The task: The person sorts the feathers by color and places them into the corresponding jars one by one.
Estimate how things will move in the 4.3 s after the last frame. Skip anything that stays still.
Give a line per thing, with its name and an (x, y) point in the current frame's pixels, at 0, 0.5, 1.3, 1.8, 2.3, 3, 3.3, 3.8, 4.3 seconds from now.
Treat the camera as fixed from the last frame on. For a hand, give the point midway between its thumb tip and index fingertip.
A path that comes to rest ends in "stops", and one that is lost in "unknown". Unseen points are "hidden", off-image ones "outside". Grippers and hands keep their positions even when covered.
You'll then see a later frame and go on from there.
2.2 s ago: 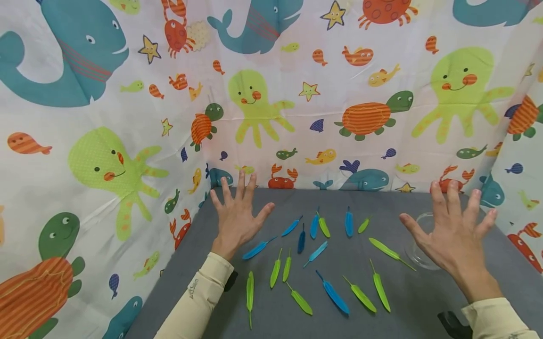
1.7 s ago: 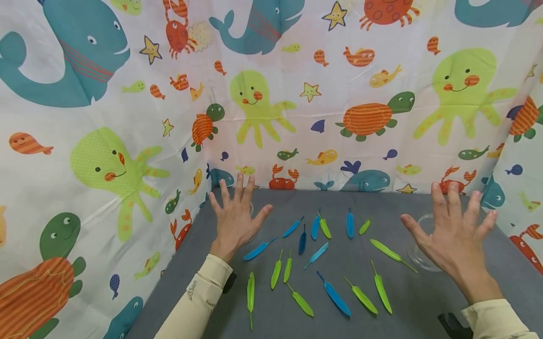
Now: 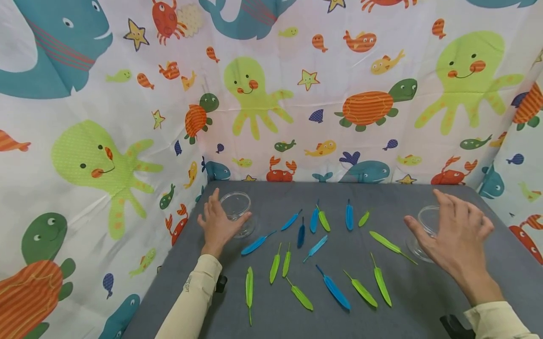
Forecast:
long green feather: (382, 283) (382, 283) (382, 283) (382, 283) (380, 283) (377, 281) (376, 277) (368, 254) (341, 228)
right hand: (420, 203) (417, 210) (387, 249) (381, 268) (373, 272) (374, 273) (373, 272) (363, 252) (339, 228)

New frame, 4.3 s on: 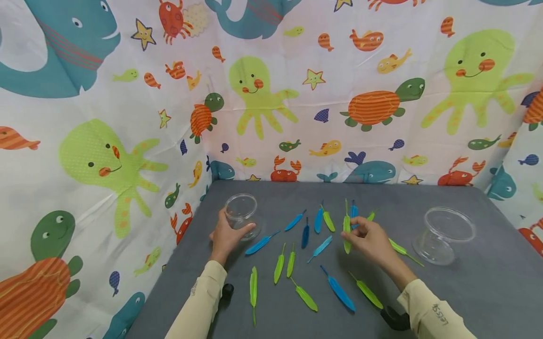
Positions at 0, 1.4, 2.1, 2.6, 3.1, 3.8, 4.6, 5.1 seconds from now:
long green feather: (347, 229) (283, 200) (261, 193) (256, 194) (255, 196) (249, 223) stops
right hand: (344, 228) (282, 200) (262, 193) (256, 195) (255, 198) (265, 191) (292, 192) (309, 196)

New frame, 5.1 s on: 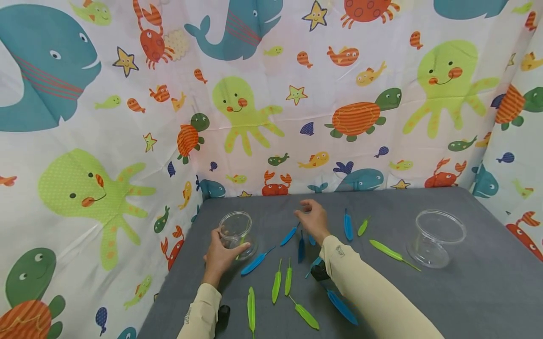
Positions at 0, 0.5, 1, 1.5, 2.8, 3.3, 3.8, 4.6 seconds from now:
medium green feather: (321, 229) (321, 229) (321, 229) (322, 227) (302, 211) (286, 210) (266, 210) (250, 210)
right hand: (299, 207) (318, 215) (321, 220) (323, 223) (303, 214) (286, 209) (267, 208) (251, 208)

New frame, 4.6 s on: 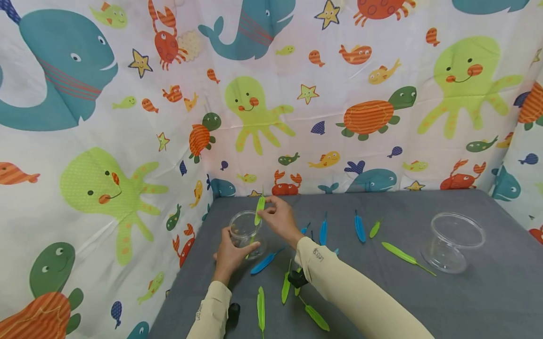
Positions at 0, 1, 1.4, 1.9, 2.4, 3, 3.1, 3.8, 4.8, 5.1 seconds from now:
medium green feather: (260, 209) (252, 240) stops
right hand: (261, 207) (260, 212) (273, 210) (292, 206) (310, 207) (340, 207) (343, 207) (375, 213) (380, 227) (376, 230)

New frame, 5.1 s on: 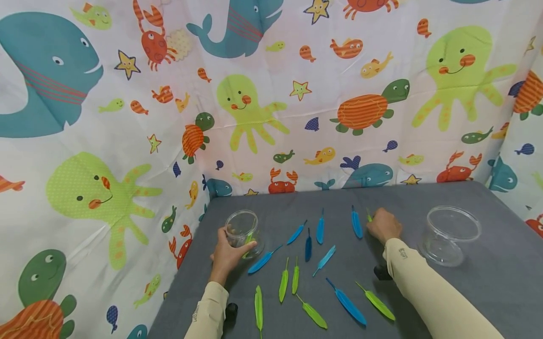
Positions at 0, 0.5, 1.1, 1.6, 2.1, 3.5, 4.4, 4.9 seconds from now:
short green feather: (370, 218) (372, 215) (371, 211) (355, 210) (324, 201) (254, 209) (250, 238) (250, 238)
right hand: (373, 225) (374, 225) (373, 212) (357, 206) (326, 198) (256, 207) (253, 213) (271, 209)

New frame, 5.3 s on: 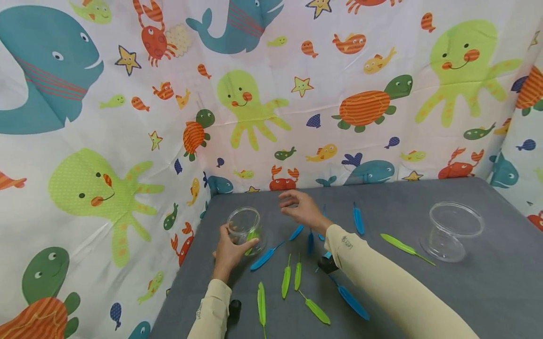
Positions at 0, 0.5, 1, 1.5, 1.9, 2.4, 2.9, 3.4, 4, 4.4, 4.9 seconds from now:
long green feather: (400, 245) (400, 245) (400, 245) (400, 245) (400, 245) (389, 250) (381, 255) (388, 255) (376, 261) (378, 256) (382, 256)
right hand: (283, 204) (320, 211) (359, 220) (374, 225) (386, 229) (386, 236) (385, 235) (396, 247) (381, 261) (384, 256) (385, 252)

